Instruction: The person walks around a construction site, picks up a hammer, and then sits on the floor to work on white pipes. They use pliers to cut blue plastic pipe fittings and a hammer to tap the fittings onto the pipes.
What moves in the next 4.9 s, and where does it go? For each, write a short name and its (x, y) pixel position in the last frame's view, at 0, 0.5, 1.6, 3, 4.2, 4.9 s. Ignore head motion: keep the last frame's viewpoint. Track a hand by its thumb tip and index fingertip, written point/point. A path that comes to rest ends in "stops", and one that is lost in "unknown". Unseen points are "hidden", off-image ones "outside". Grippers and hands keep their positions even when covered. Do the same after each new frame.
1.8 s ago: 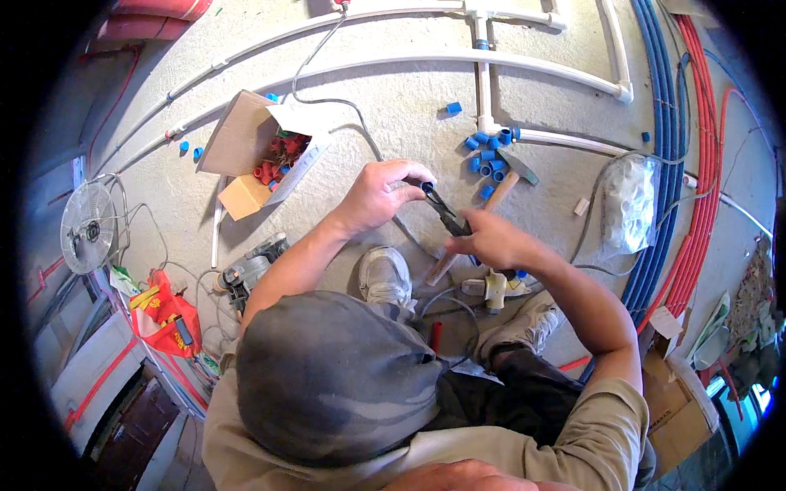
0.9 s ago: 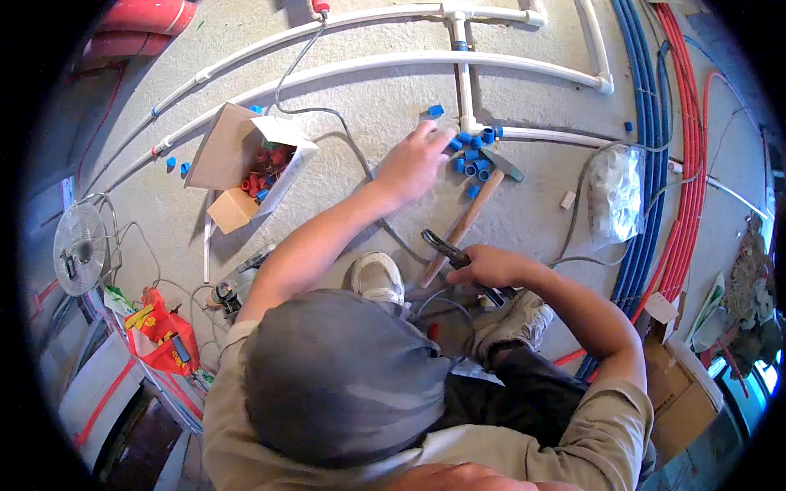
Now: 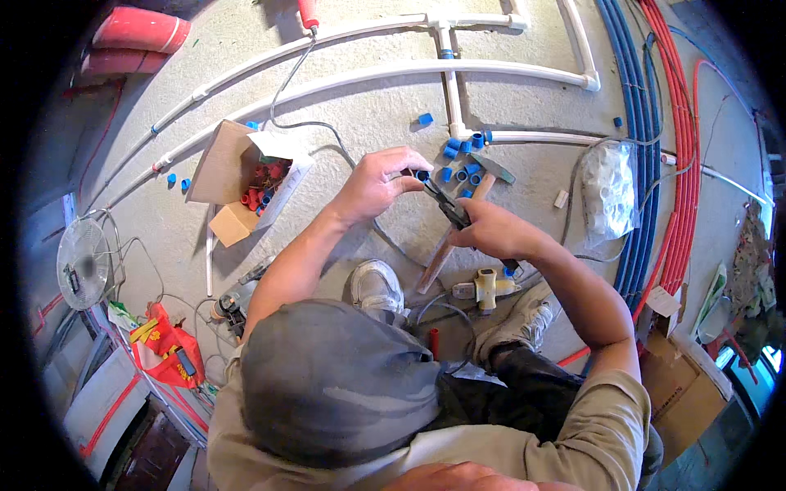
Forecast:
black pipe cutter pliers: (453, 211) (437, 234) (447, 204) (474, 242) (455, 264) (491, 243)
blue plastic pipe clip: (422, 176) (319, 152) hidden hidden hidden hidden
blue plastic pipe clip: (425, 119) (425, 119) (416, 163) hidden hidden hidden
left hand: (421, 189)/(428, 169) (322, 166)/(323, 154) (410, 174)/(422, 156) (447, 190)/(454, 174) (338, 182)/(336, 167) (440, 200)/(452, 188)
right hand: (453, 239)/(459, 227) (432, 258)/(449, 252) (442, 230)/(450, 217) (470, 265)/(481, 263) (452, 287)/(464, 285) (491, 270)/(504, 265)

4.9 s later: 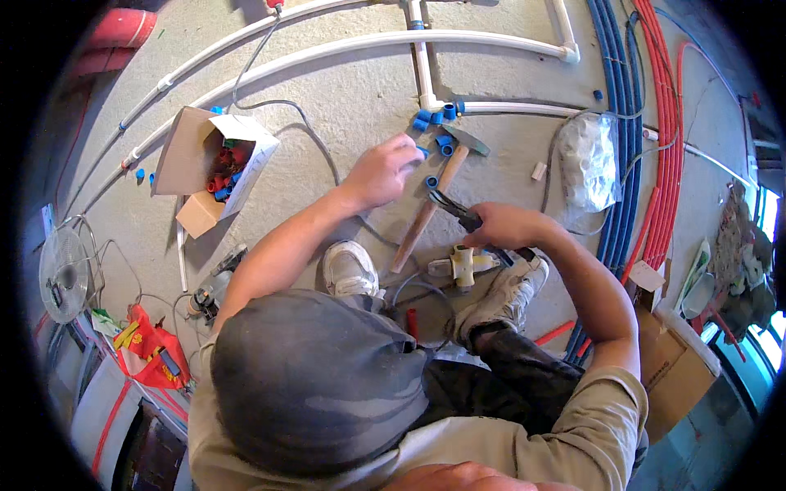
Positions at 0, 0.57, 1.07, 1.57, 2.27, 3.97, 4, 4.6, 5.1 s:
black pipe cutter pliers: (467, 217) (475, 209) (441, 207) (416, 214) (445, 211) (443, 201) (441, 198) (403, 198) (420, 222)
blue plastic pipe clip: (421, 152) (416, 146) (416, 146) (416, 146) (409, 136) hidden hidden hidden hidden
blue plastic pipe clip: (431, 183) (423, 167) (391, 176) (282, 157) hidden hidden hidden hidden hidden
blue plastic pipe clip: hidden hidden hidden hidden hidden (404, 127) (401, 128) (375, 159) hidden
left hand: (411, 175)/(424, 162) (417, 173)/(427, 161) (399, 188)/(410, 144) (295, 175)/(276, 146) (411, 149)/(415, 128) (403, 140)/(405, 128) (400, 141)/(403, 129) (374, 172)/(377, 154) (250, 157)/(237, 148)
right hand: (468, 245)/(482, 240) (470, 234)/(480, 228) (439, 233)/(453, 222) (414, 241)/(426, 226) (442, 238)/(455, 240) (437, 226)/(447, 225) (434, 224)/(442, 221) (395, 221)/(416, 221) (414, 246)/(433, 247)

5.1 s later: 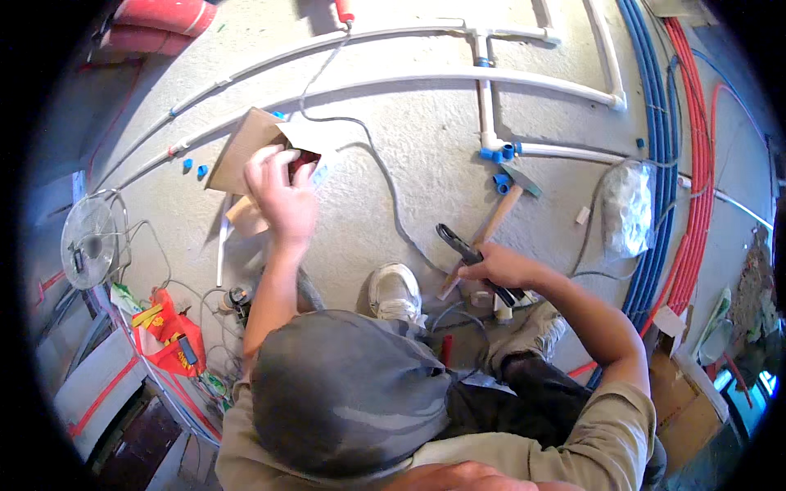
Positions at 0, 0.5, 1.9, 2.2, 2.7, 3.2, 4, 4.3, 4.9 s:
black pipe cutter pliers: (468, 253) (490, 239) (481, 243) (495, 234) (472, 218) (470, 253) (485, 218) (468, 214) (464, 219)
blue plastic pipe clip: (497, 157) (497, 157) (497, 157) (474, 157) (451, 184) (263, 182) hidden hidden hidden
blue plastic pipe clip: (507, 152) (507, 152) (507, 152) (507, 152) (507, 152) (507, 152) (477, 142) (449, 175) (445, 182)
left hand: (312, 169)/(301, 158) (468, 164)/(478, 143) (448, 171)/(467, 154) (467, 168)/(477, 155) (444, 197)/(455, 179) (263, 180)/(252, 165) (472, 159)/(485, 144) (445, 186)/(459, 171) (440, 196)/(455, 167)
right hand: (460, 275)/(477, 279) (482, 263)/(488, 259) (473, 265)/(484, 265) (484, 259)/(491, 257) (464, 242)/(479, 237) (465, 273)/(479, 267) (474, 240)/(483, 241) (460, 238)/(473, 233) (451, 239)/(466, 236)

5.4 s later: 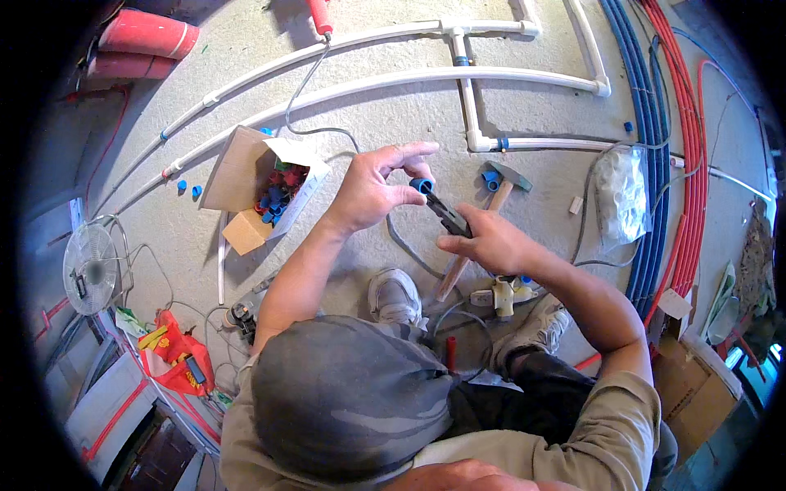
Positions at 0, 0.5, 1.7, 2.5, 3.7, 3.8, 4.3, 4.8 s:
black pipe cutter pliers: (452, 221) (468, 253) (509, 252) (489, 230) (485, 252) (493, 244) (471, 221) (465, 225)
blue plastic pipe clip: (421, 187) (256, 195) hidden hidden hidden hidden hidden hidden
blue plastic pipe clip: (493, 185) (493, 185) (492, 177) (454, 200) hidden hidden hidden hidden
blue plastic pipe clip: (490, 177) (490, 177) (490, 177) (490, 177) (482, 169) (481, 169) (441, 191) (416, 186)
left hand: (419, 200)/(435, 149) (270, 184)/(259, 171) (493, 190)/(497, 183) (443, 205)/(459, 193) (486, 180)/(483, 162) (481, 180)/(480, 163) (438, 203)/(449, 183) (401, 187)/(400, 175)
right hand: (441, 243)/(459, 234) (462, 274)/(477, 273) (495, 273)/(509, 268) (479, 253)/(490, 236) (478, 273)/(495, 272) (481, 267)/(491, 264) (467, 246)/(477, 230) (467, 254)/(478, 242)

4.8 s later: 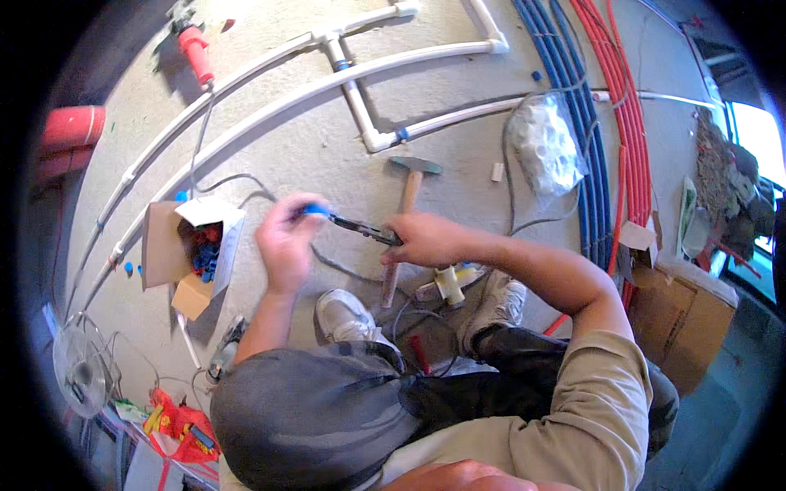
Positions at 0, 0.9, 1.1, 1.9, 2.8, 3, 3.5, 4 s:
black pipe cutter pliers: (377, 233) (412, 107) (367, 151) (375, 217) (349, 221) (347, 238) stops
blue plastic pipe clip: (537, 76) (368, 144) (318, 202) (279, 242) (226, 222) (278, 236) (283, 254) (260, 262)
left hand: (306, 214)/(302, 203) (351, 208)/(340, 170) (339, 212)/(324, 180) (308, 231)/(293, 191) (236, 213)/(228, 208) (285, 222)/(283, 220) (302, 223)/(307, 230) (296, 236)/(293, 247)
right hand: (395, 257)/(405, 241) (385, 141)/(395, 126) (341, 201)/(345, 176) (366, 256)/(363, 220) (331, 256)/(349, 206) (314, 237)/(307, 189) (327, 232)/(318, 222) (324, 230)/(321, 219)

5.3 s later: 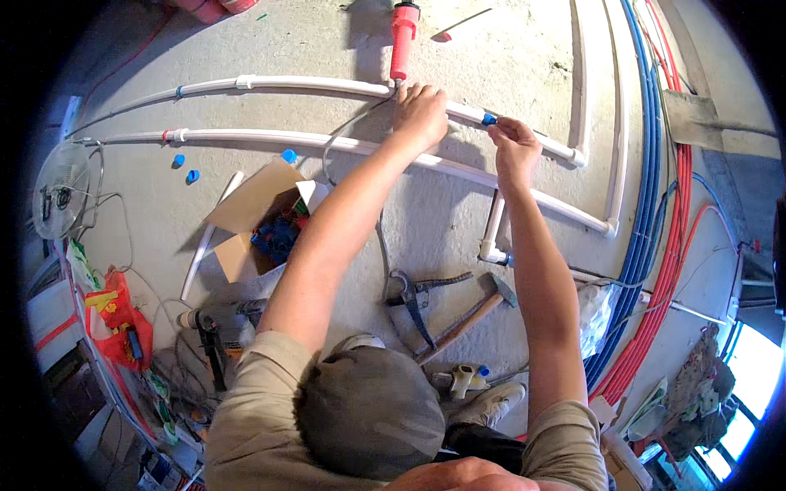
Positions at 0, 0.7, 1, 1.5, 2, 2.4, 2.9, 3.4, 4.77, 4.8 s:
wooden-handled hammer: (472, 320) (472, 320) (472, 320) (472, 320) (472, 320) (460, 325) (488, 320) (506, 326) (458, 313) (458, 313)
blue plastic pipe clip: (489, 119) (462, 112) (461, 112) (462, 113) (456, 107) stops
bunch of green wall anchors: hidden hidden hidden hidden hidden (299, 208) (364, 222) (445, 240) (405, 268) (405, 268)
left hand: (444, 117)/(441, 102) (445, 116)/(440, 104) (453, 120)/(451, 101) (448, 119)/(459, 107) (449, 113)/(452, 94) (338, 308)/(338, 304) (305, 197)/(294, 188) (467, 262)/(460, 236) (436, 210)/(429, 203) (438, 209)/(433, 203)
right hand: (492, 130)/(497, 123) (470, 125)/(471, 117) (468, 124)/(467, 116) (472, 120)/(466, 112) (567, 306)/(572, 300) (482, 299)/(488, 315) (466, 293)/(479, 297) (504, 244)/(475, 236) (443, 306)/(452, 301) (445, 305)/(453, 300)

